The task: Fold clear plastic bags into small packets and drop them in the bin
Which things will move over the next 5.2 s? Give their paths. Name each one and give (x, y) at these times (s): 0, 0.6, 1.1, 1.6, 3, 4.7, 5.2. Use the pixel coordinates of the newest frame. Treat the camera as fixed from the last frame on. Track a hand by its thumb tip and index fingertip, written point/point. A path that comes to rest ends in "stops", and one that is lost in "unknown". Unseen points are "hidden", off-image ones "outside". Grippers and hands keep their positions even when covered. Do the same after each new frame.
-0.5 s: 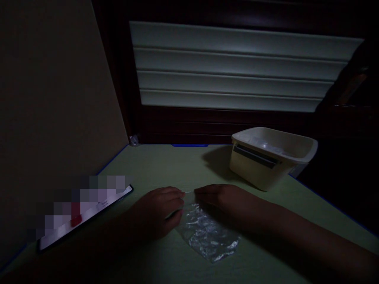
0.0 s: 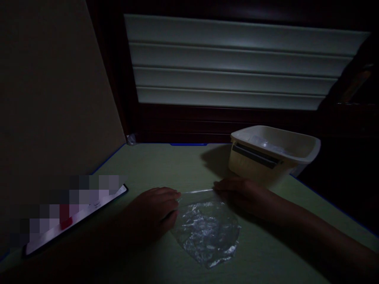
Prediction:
left hand: (175, 211)/(180, 211) (175, 207)/(181, 201) (176, 205)/(178, 200) (177, 202)/(178, 195) (173, 203)/(179, 208) (164, 222)/(171, 227) (165, 219)/(174, 223)
right hand: (224, 195)/(213, 193) (218, 188)/(217, 191) (221, 186)/(218, 186) (217, 198)/(217, 195) (220, 201)/(221, 205) (226, 251)/(210, 207) (218, 200)/(216, 196)

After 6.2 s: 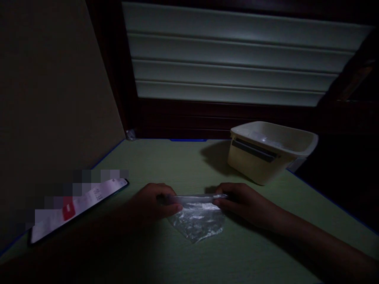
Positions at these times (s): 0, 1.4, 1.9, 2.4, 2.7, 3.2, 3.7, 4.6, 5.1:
clear plastic bag: (197, 216) (195, 212) (195, 208) (199, 197) (199, 193) (200, 193) (200, 196) (200, 193) (204, 188)
left hand: (179, 207)/(174, 210) (176, 214)/(177, 217) (172, 219)/(176, 225) (179, 217)/(193, 208) (182, 218)/(191, 208) (182, 217)/(190, 211) (181, 216)/(191, 211) (182, 216)/(198, 209) (183, 218)/(197, 212)
right hand: (213, 200)/(214, 206) (212, 232)/(200, 191) (210, 270)/(196, 212) (208, 203)/(205, 172) (189, 235)/(185, 193) (192, 236)/(188, 194) (220, 223)/(210, 190) (217, 215)/(206, 186) (194, 235)/(189, 195)

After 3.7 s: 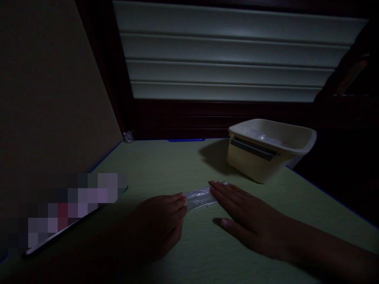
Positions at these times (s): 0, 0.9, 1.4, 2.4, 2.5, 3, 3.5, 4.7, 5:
clear plastic bag: (200, 198) (199, 195) (204, 190) (203, 193) (203, 192) (197, 194) stops
left hand: (181, 220)/(191, 214) (183, 220)/(198, 212) (184, 222)/(198, 214) (181, 220)/(198, 216) (181, 220)/(196, 216) (181, 231)/(201, 229) (179, 221)/(198, 217) (188, 210)/(197, 209) (189, 210)/(193, 216)
right hand: (221, 225)/(210, 191) (218, 217)/(206, 187) (195, 239)/(189, 198) (221, 198)/(215, 179) (224, 194)/(219, 178) (212, 221)/(199, 206) (220, 206)/(207, 199) (211, 205)/(207, 213) (214, 208)/(201, 212)

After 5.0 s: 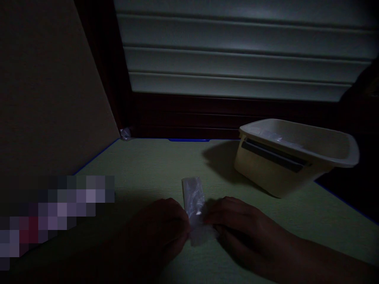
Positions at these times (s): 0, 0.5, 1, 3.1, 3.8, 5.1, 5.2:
left hand: (186, 230)/(191, 238) (188, 233)/(195, 239) (188, 222)/(183, 234) (190, 235)/(198, 228) (189, 230)/(185, 230) (143, 231)/(151, 225) (160, 230)/(173, 225)
right hand: (219, 231)/(202, 236) (212, 235)/(204, 235) (206, 236)/(207, 241) (217, 238)/(196, 236) (218, 237)/(197, 228) (219, 240)/(202, 234) (218, 240)/(201, 234)

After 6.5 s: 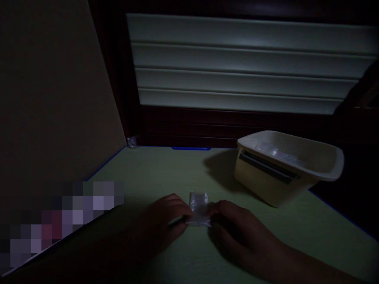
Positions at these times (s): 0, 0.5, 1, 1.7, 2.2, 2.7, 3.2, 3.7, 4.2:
clear plastic bag: (199, 211) (200, 215) (197, 227) (192, 236) (195, 230) (203, 232) (204, 200) (189, 217) (189, 227)
left hand: (187, 221)/(196, 220) (189, 224)/(194, 225) (185, 218)/(193, 212) (190, 221)/(191, 225) (196, 260)/(187, 258) (193, 240)/(199, 240) (186, 206)/(183, 193) (191, 216)/(187, 219) (189, 224)/(188, 221)
right hand: (216, 228)/(207, 226) (209, 227)/(203, 235) (213, 228)/(208, 226) (207, 245)/(200, 250) (209, 228)/(204, 237) (208, 222)/(203, 225) (207, 197)/(215, 199) (197, 210)/(198, 203) (197, 219)/(197, 225)

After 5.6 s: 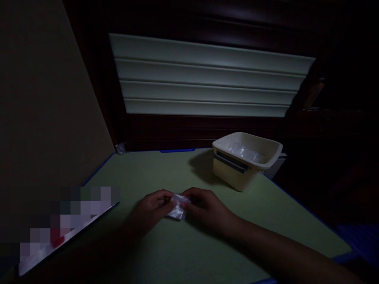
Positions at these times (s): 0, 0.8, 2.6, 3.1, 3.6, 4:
clear plastic bag: (178, 207) (216, 151) hidden hidden hidden hidden
left hand: (178, 200)/(178, 201) (168, 206)/(174, 199) (169, 205)/(175, 199) (163, 201)/(166, 196) (163, 195)/(161, 192) (134, 158)/(135, 152)
right hand: (181, 203)/(179, 203) (223, 150)/(221, 145) unknown

